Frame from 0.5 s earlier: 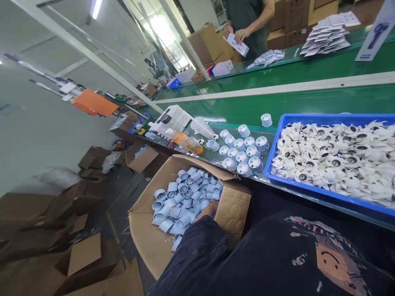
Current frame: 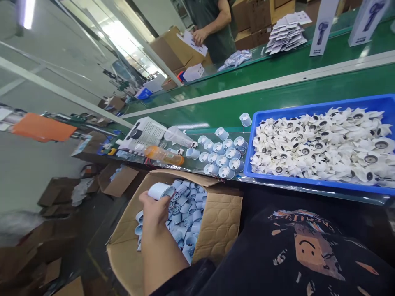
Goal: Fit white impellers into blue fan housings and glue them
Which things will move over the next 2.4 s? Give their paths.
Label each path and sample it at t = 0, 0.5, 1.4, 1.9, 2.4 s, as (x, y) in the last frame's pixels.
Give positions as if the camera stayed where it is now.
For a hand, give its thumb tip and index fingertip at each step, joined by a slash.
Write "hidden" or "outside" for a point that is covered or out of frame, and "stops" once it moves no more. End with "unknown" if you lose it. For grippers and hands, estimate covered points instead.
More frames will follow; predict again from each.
light blue fan housing: (160, 192) (329, 178) (328, 177) (268, 154) (269, 158)
left hand: (175, 188)/(164, 184) (362, 199)/(367, 163) (338, 193)/(346, 164) (277, 161)/(268, 143) (274, 168)/(264, 146)

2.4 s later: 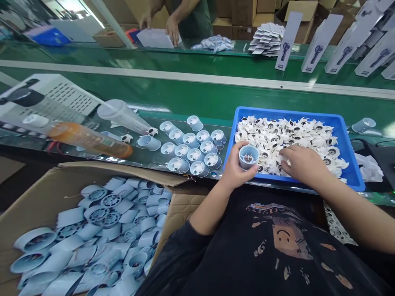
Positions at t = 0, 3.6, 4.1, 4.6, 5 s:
light blue fan housing: (248, 156) (245, 108) (245, 108) hidden hidden
light blue fan housing: hidden hidden hidden (309, 181) (338, 194)

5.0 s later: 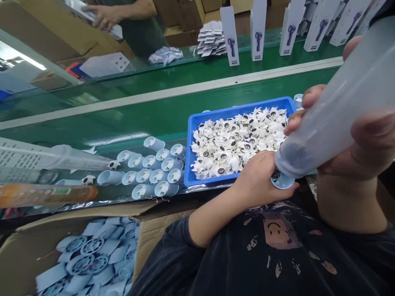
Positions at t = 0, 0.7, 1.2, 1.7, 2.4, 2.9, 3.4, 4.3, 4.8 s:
translucent glue dispenser: (339, 103) hidden hidden hidden hidden hidden hidden hidden (381, 94)
light blue fan housing: (283, 177) (222, 160) (210, 160) (206, 167) (234, 173) (237, 181) (171, 116) (186, 122) (186, 122)
white impeller: hidden hidden hidden hidden (247, 162) (203, 134) (170, 114) (184, 120) (184, 120)
left hand: (296, 183)/(284, 170) (231, 168)/(217, 149) (215, 165)/(200, 149) (203, 174)/(199, 154) (234, 182)/(231, 159) (237, 177)/(235, 165) (182, 118)/(161, 105) unknown

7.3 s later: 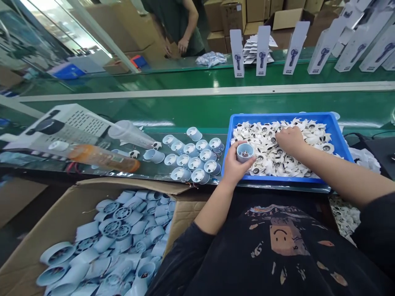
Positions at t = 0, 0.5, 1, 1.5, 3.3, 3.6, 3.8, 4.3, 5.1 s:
light blue fan housing: (245, 152) (251, 169) (262, 184) (235, 151) (221, 119) stops
light blue fan housing: hidden hidden hidden hidden hidden (95, 205) (187, 169) (292, 162) (332, 188)
white impeller: hidden (279, 154) (263, 181) (235, 150) (220, 117) stops
left hand: (256, 157)/(244, 144) (261, 180)/(253, 157) (267, 184)/(268, 167) (245, 155)/(233, 135) unknown
right hand: (276, 143)/(280, 140) (274, 149)/(274, 152) (262, 180)/(262, 180) (295, 191)/(286, 187) unknown

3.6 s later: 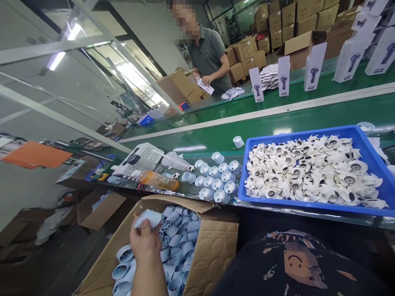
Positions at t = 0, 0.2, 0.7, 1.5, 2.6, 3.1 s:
light blue fan housing: (148, 220) (207, 193) (303, 186) (355, 219) (259, 177) (262, 176)
left hand: (159, 208)/(157, 203) (205, 199)/(197, 182) (312, 203)/(305, 169) (352, 227)/(364, 212) (270, 184)/(263, 169) (271, 183)/(264, 167)

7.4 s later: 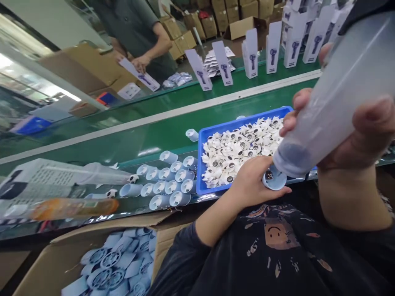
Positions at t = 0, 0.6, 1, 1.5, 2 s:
light blue fan housing: (275, 177) (273, 174) (220, 167) (221, 166) (238, 183)
left hand: (292, 192)/(281, 167) (283, 189)/(274, 154) (232, 169)/(221, 158) (235, 170)/(220, 156) (247, 192)/(241, 170)

